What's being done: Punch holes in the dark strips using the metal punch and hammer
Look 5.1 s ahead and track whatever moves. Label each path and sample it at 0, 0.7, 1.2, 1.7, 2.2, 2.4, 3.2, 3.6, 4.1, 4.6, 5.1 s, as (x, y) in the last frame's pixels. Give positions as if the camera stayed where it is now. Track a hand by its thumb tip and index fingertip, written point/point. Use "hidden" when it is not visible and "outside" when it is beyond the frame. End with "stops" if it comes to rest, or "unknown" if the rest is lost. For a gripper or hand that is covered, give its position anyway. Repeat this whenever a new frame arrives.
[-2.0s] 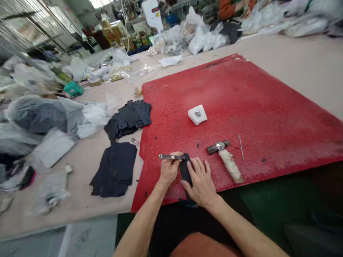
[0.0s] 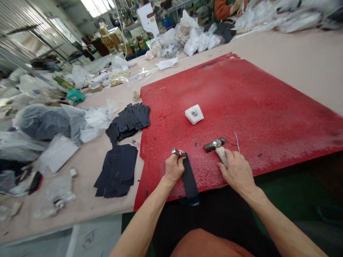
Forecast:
metal punch: (179, 153) (183, 151) (183, 150) (184, 151) (183, 151) (180, 152) (160, 157) (165, 159) (170, 160) stops
hammer with white wrapped handle: (222, 156) (218, 140) (232, 105) (254, 113) (218, 144) (222, 142) stops
dark strip: (189, 178) (189, 178) (189, 178) (189, 178) (189, 178) (189, 178) (180, 154) (179, 150) stops
left hand: (182, 157)/(184, 155) (183, 158)/(185, 157) (183, 158)/(184, 157) (183, 158)/(184, 157) (183, 157)/(184, 157) (182, 157)/(184, 156) (170, 160)/(173, 158) (174, 162)/(178, 160) (178, 162)/(181, 159) stops
right hand: (221, 162)/(225, 152) (213, 158)/(217, 133) (197, 160)/(193, 111) (206, 167)/(187, 142) (219, 151)/(218, 139) (196, 173)/(192, 158) (183, 173)/(178, 154) (186, 169)/(181, 152) (186, 168)/(182, 146) stops

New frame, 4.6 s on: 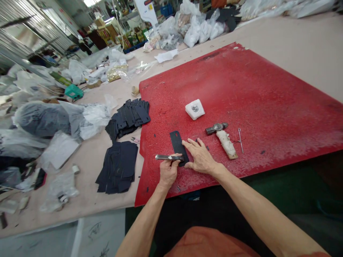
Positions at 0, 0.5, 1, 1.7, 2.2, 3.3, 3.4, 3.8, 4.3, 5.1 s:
metal punch: (169, 158) (170, 158) (175, 158) (181, 154) (184, 156) (184, 155) (183, 159) (183, 157) (174, 152) (151, 167)
hammer with white wrapped handle: (223, 139) (223, 139) (223, 139) (222, 139) (217, 139) (191, 156) (187, 158) (215, 144) (222, 143) (222, 143)
left hand: (178, 159)/(181, 156) (179, 160)/(182, 156) (180, 160)/(183, 156) (183, 161)/(185, 159) (182, 162)/(184, 162) (182, 162)/(184, 163) (182, 161)/(184, 163) (182, 162)/(184, 162) (176, 156)/(180, 155) (155, 170)/(159, 168)
right hand: (186, 164)/(182, 143) (186, 164)/(182, 143) (186, 164)/(182, 144) (221, 147)/(224, 140) (214, 148)/(214, 134) unknown

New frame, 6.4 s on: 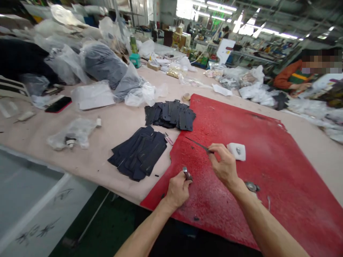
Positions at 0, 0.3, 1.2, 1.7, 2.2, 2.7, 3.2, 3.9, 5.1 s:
metal punch: (188, 175) (185, 172) (205, 169) (203, 171) (204, 172) (205, 171) (204, 171) (206, 172) (214, 173)
hammer with white wrapped handle: (253, 190) (253, 190) (253, 190) (253, 190) (253, 190) (253, 190) (253, 190) (253, 190) (336, 185)
dark strip: (199, 145) (207, 194) (209, 199) (210, 200) (210, 199) (210, 198) (210, 197) (211, 198) (210, 206)
left hand: (187, 181)/(191, 180) (188, 178)/(192, 177) (210, 177)/(212, 177) (210, 178)/(211, 176) (210, 178)/(212, 177) (211, 177)/(213, 177) (210, 177)/(212, 176) (210, 177)/(212, 176) (210, 180)/(212, 181)
right hand: (210, 154)/(207, 154) (220, 220)/(213, 217) (208, 213)/(212, 194) (208, 217)/(213, 194) (209, 216)/(213, 194) (209, 216)/(214, 193) (209, 215)/(214, 192) (210, 215)/(215, 192) (332, 216)/outside

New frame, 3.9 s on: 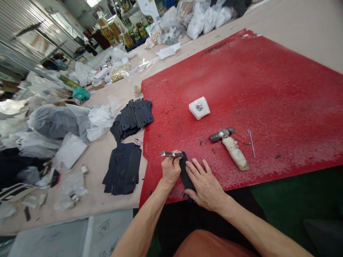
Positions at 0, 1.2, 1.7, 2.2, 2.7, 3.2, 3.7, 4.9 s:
metal punch: (172, 154) (179, 150) (179, 151) (180, 153) (177, 152) (156, 151) (161, 161) (173, 161)
hammer with white wrapped handle: (231, 146) (217, 115) (184, 141) (210, 140) (219, 140) (227, 144) stops
dark strip: (185, 173) (186, 182) (186, 182) (186, 182) (186, 182) (184, 175) (185, 164) (182, 149)
left hand: (177, 156)/(180, 154) (179, 158)/(181, 158) (180, 158)/(181, 157) (180, 159)/(181, 159) (178, 158)/(180, 158) (166, 153)/(169, 152) (170, 164)/(173, 162) (181, 164)/(185, 159)
right hand: (187, 189)/(185, 168) (200, 166)/(202, 116) (180, 191)/(151, 152) unknown

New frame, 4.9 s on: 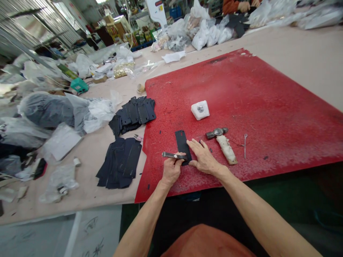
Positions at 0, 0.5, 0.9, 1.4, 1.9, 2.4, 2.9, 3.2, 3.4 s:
metal punch: (174, 156) (174, 156) (180, 157) (180, 154) (176, 154) (176, 156) (184, 154) (186, 153) (188, 153)
left hand: (182, 159)/(185, 155) (182, 159)/(185, 155) (183, 159)/(187, 155) (183, 159)/(187, 155) (182, 158)/(186, 156) (183, 158)/(187, 156) (185, 160)/(188, 157) (185, 160)/(188, 161) (186, 161)/(188, 161)
right hand: (192, 161)/(187, 142) (192, 161)/(186, 143) (192, 161)/(186, 143) (192, 162)/(187, 143) (194, 162)/(189, 145) (199, 163)/(194, 156) (206, 161)/(202, 151) (224, 155)/(229, 143) (221, 155)/(224, 144)

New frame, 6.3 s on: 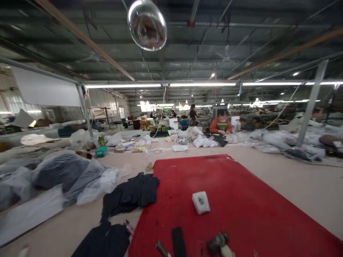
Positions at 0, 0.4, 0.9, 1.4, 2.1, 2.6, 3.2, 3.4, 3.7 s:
metal punch: (163, 250) (147, 256) outside outside outside outside outside outside outside
dark strip: (179, 244) (189, 247) (189, 249) outside outside outside (177, 256) outside (203, 253)
left hand: (184, 234)/(183, 226) outside outside outside outside outside outside outside outside
right hand: (182, 234)/(183, 224) outside outside outside outside outside outside outside (189, 252)/(191, 252)

